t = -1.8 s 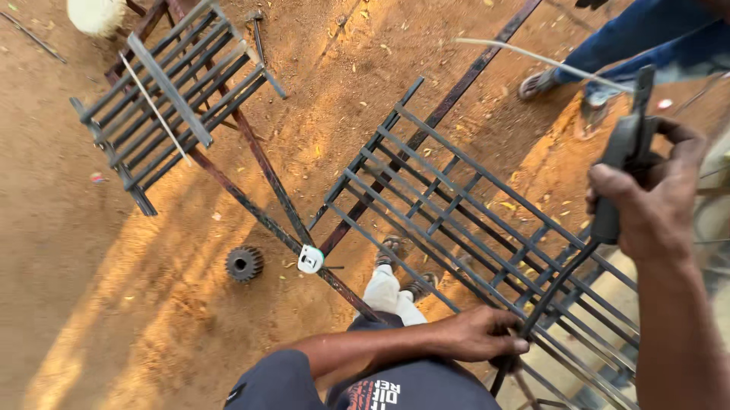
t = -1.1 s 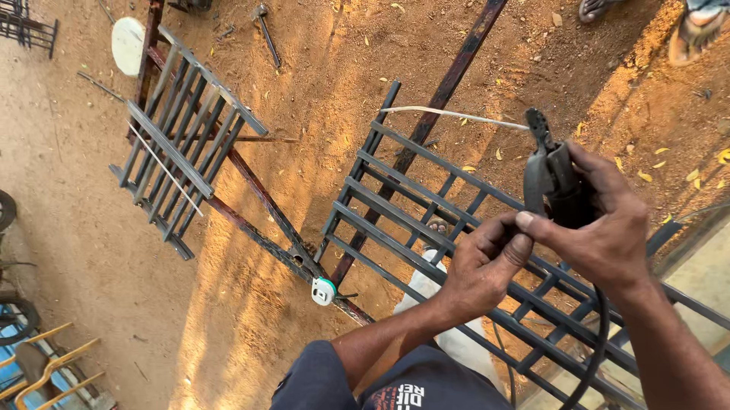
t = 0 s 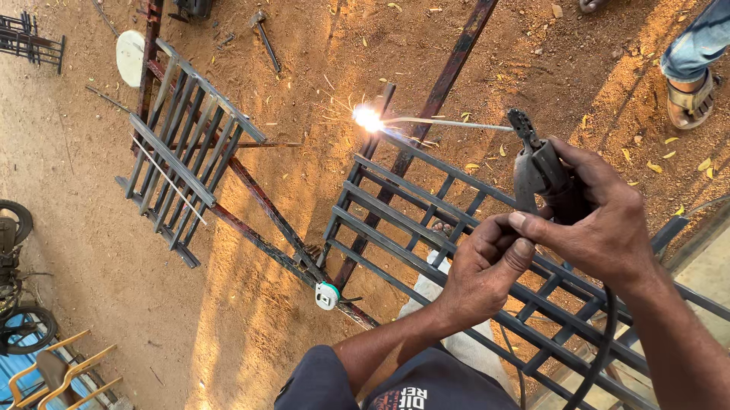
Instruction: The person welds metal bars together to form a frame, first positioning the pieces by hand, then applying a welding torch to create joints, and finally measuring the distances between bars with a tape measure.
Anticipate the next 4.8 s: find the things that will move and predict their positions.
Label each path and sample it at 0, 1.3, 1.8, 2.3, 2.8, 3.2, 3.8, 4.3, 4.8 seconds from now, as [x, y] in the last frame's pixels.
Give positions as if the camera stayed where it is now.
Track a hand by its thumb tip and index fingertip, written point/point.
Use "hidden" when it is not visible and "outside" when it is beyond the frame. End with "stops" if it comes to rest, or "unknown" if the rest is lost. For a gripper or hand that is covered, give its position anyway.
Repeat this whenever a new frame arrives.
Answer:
black welding electrode holder with rod: [547, 179] [548, 188] [542, 191] [541, 188] [547, 182] [559, 176] [564, 172] [538, 185] [530, 175]
left hand: [526, 246]/[533, 225] [537, 266]/[541, 259] [538, 272]/[542, 256] [531, 282]/[533, 252] [538, 275]/[542, 238] [547, 273]/[555, 235] [552, 271]/[556, 234] [534, 280]/[534, 239] [526, 265]/[531, 231]
right hand: [517, 222]/[554, 146] [516, 235]/[560, 148] [517, 234]/[557, 153] [510, 237]/[554, 156] [519, 226]/[565, 144] [527, 223]/[573, 138] [530, 220]/[579, 133] [511, 233]/[551, 148] [502, 225]/[539, 138]

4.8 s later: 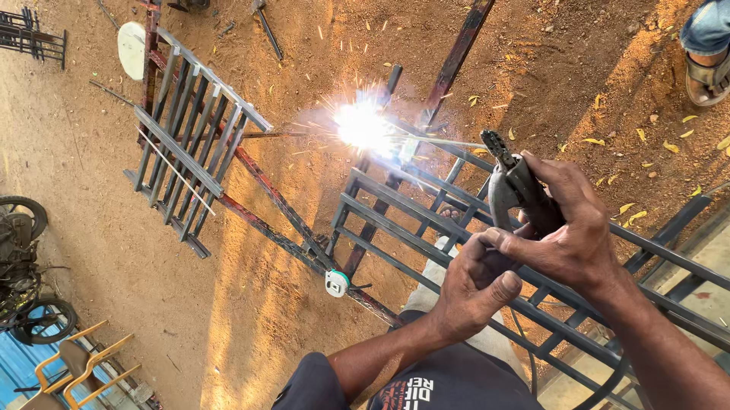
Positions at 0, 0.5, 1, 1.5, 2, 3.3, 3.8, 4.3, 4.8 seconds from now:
black welding electrode holder with rod: [519, 191] [518, 185] [524, 170] [525, 154] [529, 176] [515, 189] [515, 189] [496, 209] [488, 210]
left hand: [512, 280]/[520, 244] [515, 272]/[522, 232] [522, 253]/[527, 218] [528, 243]/[527, 202] [532, 242]/[526, 211] [519, 250]/[515, 225] [518, 250]/[517, 224] [499, 267]/[497, 248] [490, 268]/[491, 250]
right hand: [493, 238]/[527, 157] [495, 235]/[527, 152] [501, 218]/[534, 133] [503, 203]/[535, 119] [511, 210]/[540, 149] [498, 225]/[525, 166] [498, 224]/[525, 167] [480, 244]/[506, 184] [470, 246]/[495, 186]

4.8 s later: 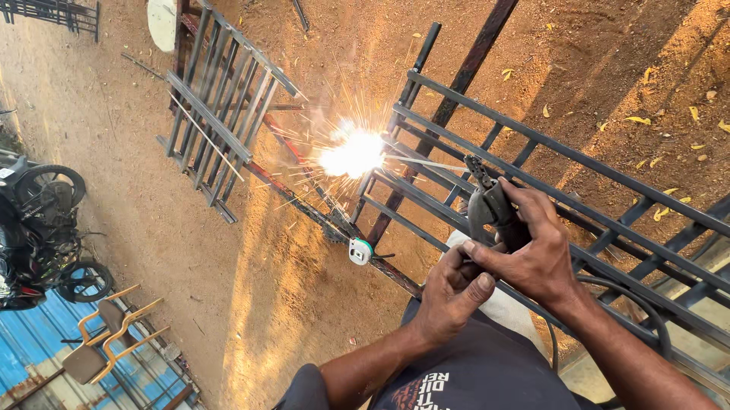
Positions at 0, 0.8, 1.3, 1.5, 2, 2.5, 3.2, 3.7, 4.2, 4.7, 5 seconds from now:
black welding electrode holder with rod: [494, 210] [486, 212] [479, 210] [474, 210] [603, 321] outside outside outside outside outside outside
left hand: [490, 279]/[494, 256] [480, 281]/[487, 257] [472, 281]/[481, 257] [466, 280]/[476, 255] [549, 378]/[555, 351] outside outside outside outside outside outside
right hand: [471, 249]/[504, 182] [463, 253]/[496, 182] [456, 253]/[490, 180] [450, 251]/[486, 177] [557, 356]/[635, 298] outside outside outside outside outside outside

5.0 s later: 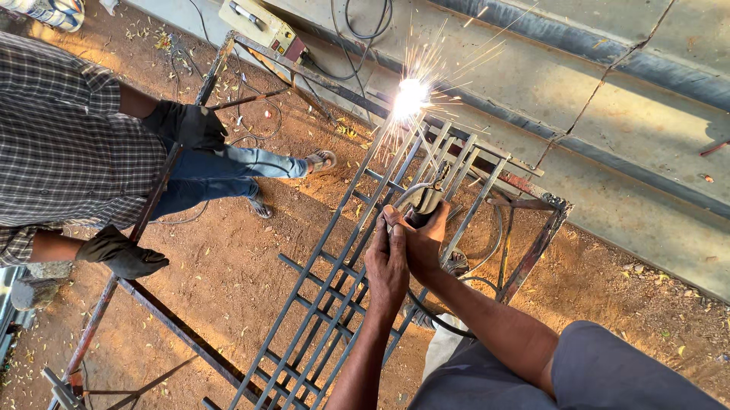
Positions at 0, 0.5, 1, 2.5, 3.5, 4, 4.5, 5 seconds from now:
black welding electrode holder with rod: [422, 202] [421, 202] [418, 201] [434, 222] [437, 225] [448, 232] stops
left hand: [398, 228]/[386, 215] [397, 228]/[387, 212] [395, 227]/[384, 213] [409, 245]/[402, 231] [412, 247]/[399, 226] [427, 256]/[405, 234] [422, 252]/[415, 236] [423, 251]/[421, 247]
right hand: [389, 211]/[420, 204] [389, 211]/[419, 202] [388, 211]/[415, 203] [403, 228]/[434, 218] [409, 233]/[440, 217] [416, 236]/[453, 228] [412, 234]/[448, 228] [412, 236]/[447, 232]

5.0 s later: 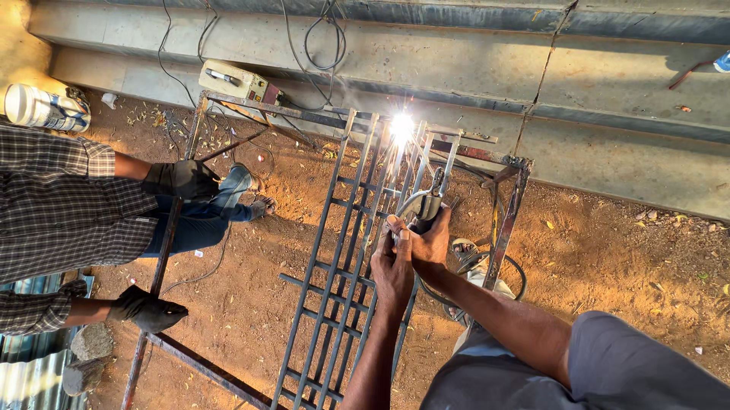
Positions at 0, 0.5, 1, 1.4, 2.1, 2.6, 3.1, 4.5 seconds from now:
black welding electrode holder with rod: [422, 210] [421, 210] [443, 217] [444, 216] [441, 217] [441, 218] [440, 216] [530, 220]
left hand: [403, 230]/[405, 230] [404, 233]/[401, 230] [425, 238]/[404, 222] [425, 239]/[424, 238] [421, 243]/[422, 245] [421, 241]/[420, 241] [424, 242]/[424, 241] outside/[421, 406]
right hand: [394, 221]/[428, 211] [392, 222]/[425, 214] [414, 222]/[447, 208] [414, 224]/[445, 221] [413, 226]/[444, 220] [411, 227]/[442, 219] [415, 228]/[445, 216] [505, 221]/[530, 205]

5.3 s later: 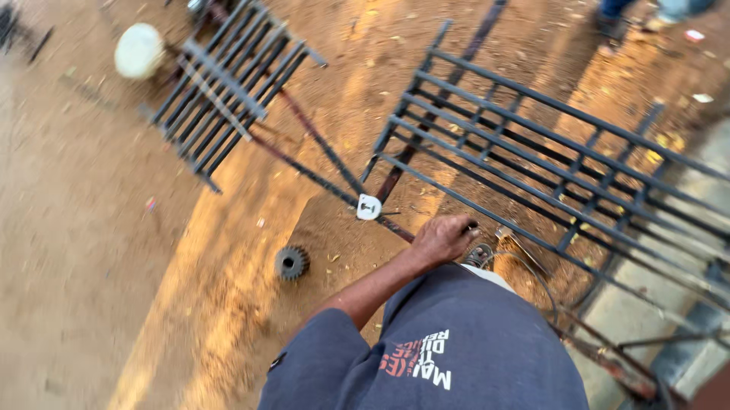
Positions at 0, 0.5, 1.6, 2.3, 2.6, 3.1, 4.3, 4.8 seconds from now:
left hand: [477, 232]/[473, 228] [438, 262]/[431, 256] [374, 216]/[369, 195] [373, 222]/[366, 194] [373, 219]/[362, 191] [381, 216]/[366, 189] [456, 218]/[455, 195] [456, 209]/[451, 204]
right hand: [658, 228]/[672, 210] [644, 175]/[675, 142] [474, 305]/[484, 293] [487, 301]/[499, 291] [513, 302]/[520, 286] [561, 294]/[574, 284] [588, 284]/[598, 288] [605, 287]/[599, 297]

